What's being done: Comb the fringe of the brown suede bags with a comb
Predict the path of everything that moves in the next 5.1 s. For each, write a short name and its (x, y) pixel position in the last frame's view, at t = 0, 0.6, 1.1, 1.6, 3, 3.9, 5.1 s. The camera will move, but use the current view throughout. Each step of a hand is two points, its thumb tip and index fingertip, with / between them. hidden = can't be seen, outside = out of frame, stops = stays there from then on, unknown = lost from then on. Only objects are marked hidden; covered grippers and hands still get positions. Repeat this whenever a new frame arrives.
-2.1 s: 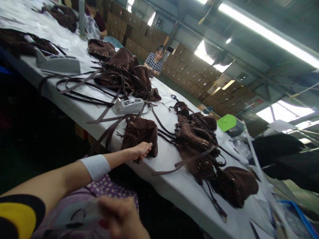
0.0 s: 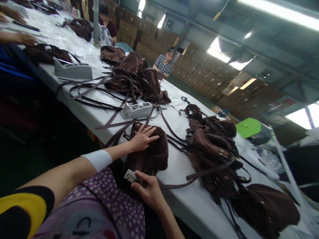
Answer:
brown suede fringed bag: (148, 149) (149, 148) (148, 147) (149, 150) (154, 144) stops
white plastic comb: (131, 177) (132, 180) (146, 160) (145, 161) (108, 198) (147, 169) (144, 181)
left hand: (152, 144)/(158, 137) (151, 166)/(144, 169) (145, 186)/(143, 184) (138, 145)/(137, 134) (143, 131)/(147, 129) (153, 144)/(153, 139) (158, 163)/(146, 166)
right hand: (132, 183)/(130, 178) (136, 183)/(130, 180) (152, 166)/(149, 157) (151, 165)/(148, 160) (120, 203)/(112, 199) (153, 173)/(148, 167) (144, 186)/(140, 183)

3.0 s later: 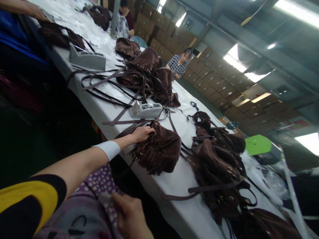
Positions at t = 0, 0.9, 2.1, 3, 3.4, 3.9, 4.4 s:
brown suede fringed bag: (159, 149) (159, 150) (159, 151) (157, 145) (157, 152) (152, 152) (107, 201)
white plastic comb: (107, 201) (150, 174) (147, 190) (132, 212) (168, 199) (161, 209) (165, 197)
left hand: (150, 134)/(155, 132) (159, 150)/(159, 143) (163, 172)/(150, 172) (168, 160)/(161, 161) (174, 148)/(175, 143) (165, 149)/(171, 148) (134, 162)/(135, 162)
right hand: (119, 209)/(112, 203) (155, 180)/(151, 173) (148, 197)/(143, 191) (143, 217)/(142, 207) (172, 206)/(169, 198) (161, 218)/(158, 210) (166, 202)/(163, 194)

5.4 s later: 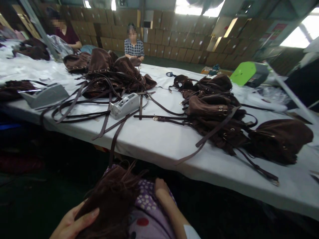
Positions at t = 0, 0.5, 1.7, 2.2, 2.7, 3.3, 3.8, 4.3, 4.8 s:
brown suede fringed bag: (111, 204) (114, 195) (112, 192) (120, 196) (121, 192) (117, 194) (116, 193) (112, 189) (110, 192)
white plastic comb: (143, 164) (129, 166) (158, 177) (139, 169) (140, 172) (140, 175) (135, 172) (131, 165) (151, 176)
left hand: (101, 201)/(106, 190) (117, 183)/(114, 171) (98, 186)/(95, 176) (114, 187)/(109, 176) (116, 188)/(114, 177) (109, 184)/(104, 174) (104, 191)/(102, 185) (102, 186)/(102, 180) (93, 185)/(93, 182)
right hand: (156, 181)/(152, 178) (132, 188)/(131, 168) (160, 181)/(156, 173) (143, 182)/(140, 169) (157, 178)/(157, 178) (146, 187)/(142, 174) (141, 188)/(138, 173) (138, 184)/(135, 167) (153, 177)/(150, 167)

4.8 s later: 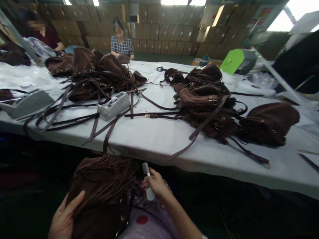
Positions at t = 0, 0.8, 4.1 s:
brown suede fringed bag: (102, 197) (104, 197) (95, 199)
white plastic comb: (147, 174) (153, 181) (135, 168)
left hand: (82, 193)/(83, 189) (85, 194)/(88, 191) (87, 204)/(82, 198)
right hand: (149, 175)/(145, 165) (149, 178)/(146, 173) (130, 172)/(132, 173)

